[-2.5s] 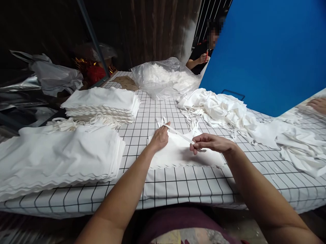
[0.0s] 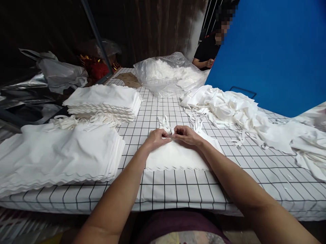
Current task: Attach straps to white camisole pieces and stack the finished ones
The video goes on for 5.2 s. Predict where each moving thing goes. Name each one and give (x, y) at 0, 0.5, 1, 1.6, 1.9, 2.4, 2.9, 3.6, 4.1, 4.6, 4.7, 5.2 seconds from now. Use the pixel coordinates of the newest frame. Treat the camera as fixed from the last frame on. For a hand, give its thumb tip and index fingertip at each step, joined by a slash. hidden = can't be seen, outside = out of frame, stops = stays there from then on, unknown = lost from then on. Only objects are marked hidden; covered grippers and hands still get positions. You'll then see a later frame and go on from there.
white camisole with scalloped hem: (179, 155) (179, 155) (177, 153) (176, 152) (181, 150) (182, 150) (183, 150) (193, 154) (206, 160) (231, 169) stops
left hand: (171, 140)/(169, 140) (172, 139)/(169, 140) (171, 140)/(167, 141) (171, 135)/(168, 129) (167, 132)/(165, 128) (181, 126)/(175, 125) (168, 113)/(166, 113) (153, 137)/(150, 140) (147, 143)/(146, 145) (168, 155)/(162, 143) (167, 154)/(159, 143) (177, 154)/(172, 139)
right hand: (173, 137)/(175, 137) (171, 136)/(173, 136) (162, 103)/(162, 101) (182, 108)/(184, 110) (223, 124)/(228, 123) (185, 138)/(184, 132) (186, 138)/(184, 132) (187, 138)/(184, 133) (187, 138)/(185, 133) (188, 140)/(186, 131) (189, 139)/(187, 130) (209, 125)/(211, 121)

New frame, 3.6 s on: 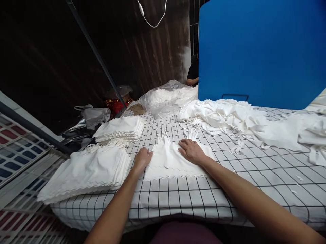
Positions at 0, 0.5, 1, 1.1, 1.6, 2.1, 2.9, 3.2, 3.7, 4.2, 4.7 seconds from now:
white camisole with scalloped hem: (174, 159) (176, 161) (180, 162) stops
white camisole with scalloped hem: hidden hidden hidden hidden hidden hidden (273, 198) (210, 175) (197, 175) (201, 181) (198, 178)
left hand: (152, 151)/(149, 154) (147, 156)/(145, 158) (163, 165)/(159, 156) (162, 164)/(157, 156) (172, 164)/(168, 151) (172, 163)/(170, 152) (226, 141)/(230, 144) (184, 150)/(185, 153) (178, 150)/(178, 154) (198, 171)/(197, 165) (195, 148)/(191, 152)
right hand: (179, 149)/(178, 145) (180, 149)/(179, 144) (180, 150)/(180, 143) (180, 149)/(179, 141) (200, 134)/(202, 130) (208, 133)/(210, 132) (242, 91)/(243, 103) (206, 136)/(209, 140) (209, 175)/(204, 163) (211, 176)/(210, 168) (203, 192)/(202, 179)

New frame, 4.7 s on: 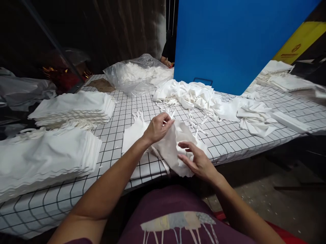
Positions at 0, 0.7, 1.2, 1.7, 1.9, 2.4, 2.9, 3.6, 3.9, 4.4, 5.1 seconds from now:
white camisole with scalloped hem: (176, 146) (172, 136) (159, 127) (149, 136) (152, 138) (159, 147) (157, 142) (160, 140) (160, 137) (156, 138) (141, 48)
left hand: (174, 120)/(170, 125) (143, 107)/(139, 109) (121, 99)/(122, 106) unknown
right hand: (179, 156)/(179, 146) (214, 134)/(206, 134) (199, 124)/(194, 122) (189, 129)/(185, 122) (184, 126)/(183, 126) (179, 127)/(180, 130) unknown

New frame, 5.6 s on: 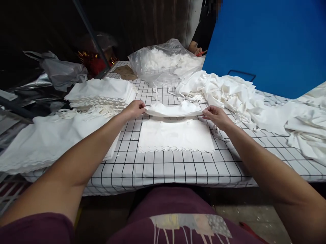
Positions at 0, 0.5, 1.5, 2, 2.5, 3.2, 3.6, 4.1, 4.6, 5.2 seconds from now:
white camisole with scalloped hem: (173, 110) (174, 132) (174, 136) (173, 134) (174, 133) (177, 130) (171, 132) (170, 125) (169, 122) (171, 130)
left hand: (146, 111)/(145, 110) (136, 139)/(139, 139) (141, 142)/(138, 143) (142, 142)/(139, 145) (142, 141)/(140, 147) (157, 127)/(159, 129) (198, 124)/(199, 119) stops
right hand: (201, 111)/(205, 113) (209, 142)/(208, 140) (224, 141)/(219, 140) (211, 142)/(215, 146) (213, 141)/(217, 147) (216, 123)/(218, 128) (188, 107)/(191, 108) (190, 96)/(190, 96) (207, 113)/(206, 117) (197, 117)/(200, 118)

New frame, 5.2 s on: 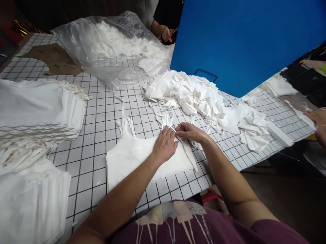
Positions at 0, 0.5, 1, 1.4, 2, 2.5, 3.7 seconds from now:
left hand: (178, 141)/(175, 132) (178, 140)/(176, 130) (178, 140)/(175, 127) (176, 140)/(176, 127) (168, 145)/(164, 142) (168, 143)/(166, 144) (170, 145)/(164, 143)
right hand: (175, 133)/(178, 131) (198, 154)/(191, 155) (214, 153)/(207, 155) (176, 124)/(175, 125) (172, 135)/(173, 133) (171, 139)/(171, 138) (168, 110)/(169, 109)

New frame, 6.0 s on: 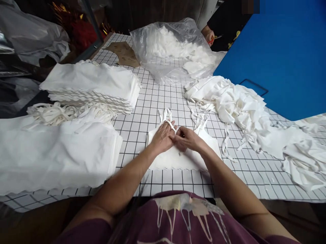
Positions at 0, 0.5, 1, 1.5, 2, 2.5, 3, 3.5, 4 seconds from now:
left hand: (176, 136)/(178, 127) (178, 136)/(177, 124) (180, 137)/(177, 120) (176, 126)/(173, 116) (168, 136)/(166, 134) (171, 131)/(171, 134) (171, 139)/(169, 138) (172, 141)/(168, 142) (169, 141)/(166, 142)
right hand: (171, 135)/(180, 137) (171, 126)/(176, 127) (205, 154)/(198, 157) (196, 131)/(189, 134) (176, 127)/(179, 131) (176, 126)/(176, 125) (173, 133)/(173, 134) (175, 135)/(174, 137) (173, 137)/(173, 139)

